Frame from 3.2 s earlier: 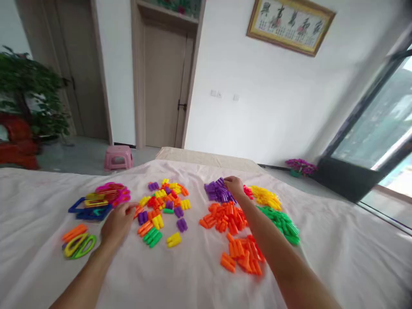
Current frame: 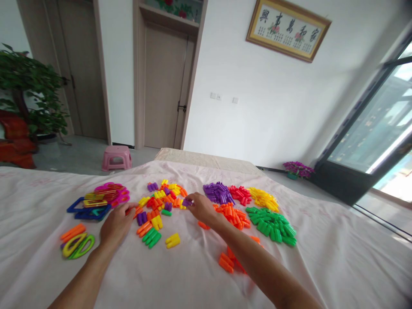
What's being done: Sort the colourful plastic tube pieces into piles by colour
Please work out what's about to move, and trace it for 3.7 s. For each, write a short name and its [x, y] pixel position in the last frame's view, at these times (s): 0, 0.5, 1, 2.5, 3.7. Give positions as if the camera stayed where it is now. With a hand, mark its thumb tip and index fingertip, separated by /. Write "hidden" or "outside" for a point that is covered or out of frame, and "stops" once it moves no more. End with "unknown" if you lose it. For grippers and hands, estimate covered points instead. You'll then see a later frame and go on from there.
purple tube piece: [188, 203] [222, 182] hidden hidden hidden
purple tube piece: [168, 207] [168, 207] [168, 207] [219, 184] hidden
single green tube piece: [166, 213] [166, 213] [166, 213] [166, 213] [184, 206]
right hand: [188, 205]/[186, 201] [221, 180]/[223, 180] [220, 179]/[219, 179] [223, 183]/[219, 181] [189, 210]/[188, 207]

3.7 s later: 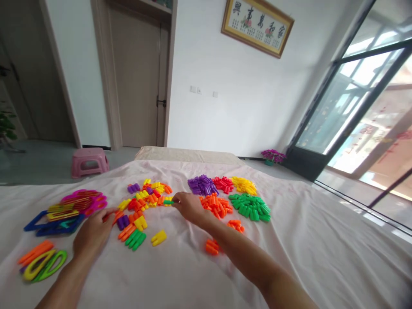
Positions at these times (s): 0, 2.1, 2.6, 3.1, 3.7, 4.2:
yellow triple tube piece: [172, 201] [172, 201] [172, 201] [168, 203] [164, 208] hidden
left hand: [114, 213]/[118, 210] [153, 192]/[155, 186] [171, 191]/[169, 184] [170, 206]/[169, 202] [159, 217]/[162, 202] [118, 212]/[113, 207]
right hand: [173, 205]/[173, 203] [176, 214]/[177, 204] [180, 210]/[181, 202] [180, 212]/[182, 202] [179, 215]/[179, 202] [166, 225]/[162, 206]

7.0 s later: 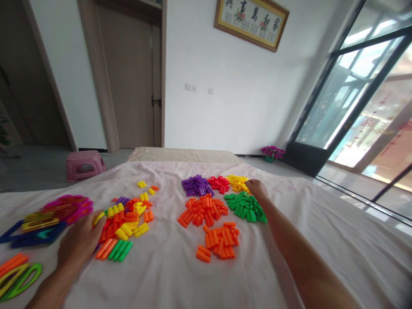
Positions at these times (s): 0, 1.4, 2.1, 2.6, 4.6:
yellow double tube piece: [141, 230] [141, 230] [141, 230] [141, 230] [250, 184]
orange tube piece: [149, 216] [150, 214] [222, 225] hidden hidden
right hand: [246, 181]/[245, 184] [148, 221]/[150, 214] [222, 224]/[223, 228] [223, 225]/[220, 228] [252, 185]/[253, 182]

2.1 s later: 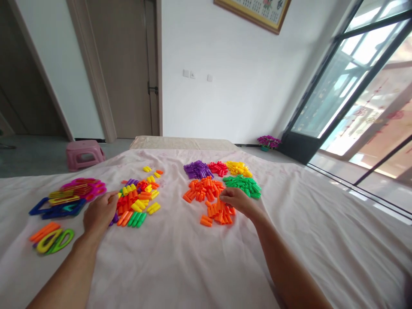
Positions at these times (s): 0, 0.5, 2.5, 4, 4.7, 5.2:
yellow double tube piece: [153, 209] [153, 209] [246, 168] hidden hidden hidden
yellow tube piece: hidden hidden [153, 196] [241, 168] hidden hidden
yellow tube piece: [145, 196] [145, 196] [145, 196] [145, 196] [154, 194] [220, 165]
right hand: [222, 198]/[222, 201] [222, 198]/[220, 201] [248, 169]/[248, 166] [243, 165]/[243, 170] [153, 200]/[154, 194] [219, 168]/[221, 167]

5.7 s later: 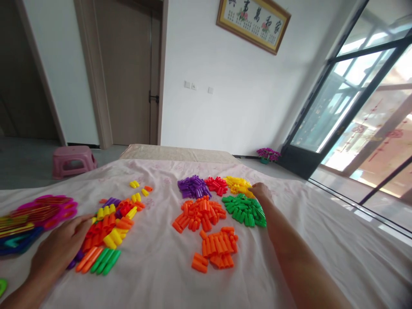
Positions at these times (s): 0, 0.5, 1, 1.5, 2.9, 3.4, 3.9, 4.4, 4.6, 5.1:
yellow tube piece: [131, 213] [131, 213] [133, 214] [146, 221] [242, 186] hidden hidden hidden hidden hidden
orange tube piece: [125, 223] [125, 223] [125, 223] [125, 223] [125, 223] [125, 223] [129, 221] [166, 214] [181, 214] hidden
right hand: [250, 189]/[252, 188] [207, 181]/[205, 179] [132, 220]/[128, 216] [149, 227]/[140, 216] [244, 191]/[243, 187] [223, 179]/[223, 181] [127, 228]/[126, 221] [167, 221]/[160, 209] [184, 218]/[176, 205] [170, 231]/[160, 224]

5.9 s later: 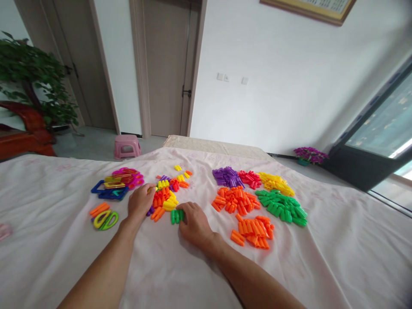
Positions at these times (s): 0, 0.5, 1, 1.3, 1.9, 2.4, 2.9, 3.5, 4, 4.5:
row of green tubes: [177, 216] [183, 213] [289, 198] [294, 205] hidden hidden hidden hidden hidden hidden
yellow double tube piece: [169, 206] [169, 206] [169, 206] [169, 206] [169, 206] [168, 208] [216, 190] [288, 180] hidden hidden
right hand: [184, 223]/[176, 211] [186, 219]/[184, 208] [286, 198]/[290, 193] [295, 202]/[300, 199] [220, 197]/[215, 191] [170, 212]/[170, 206] [222, 191]/[217, 186] [292, 181]/[289, 177] [288, 181]/[283, 175] [200, 194]/[195, 192]

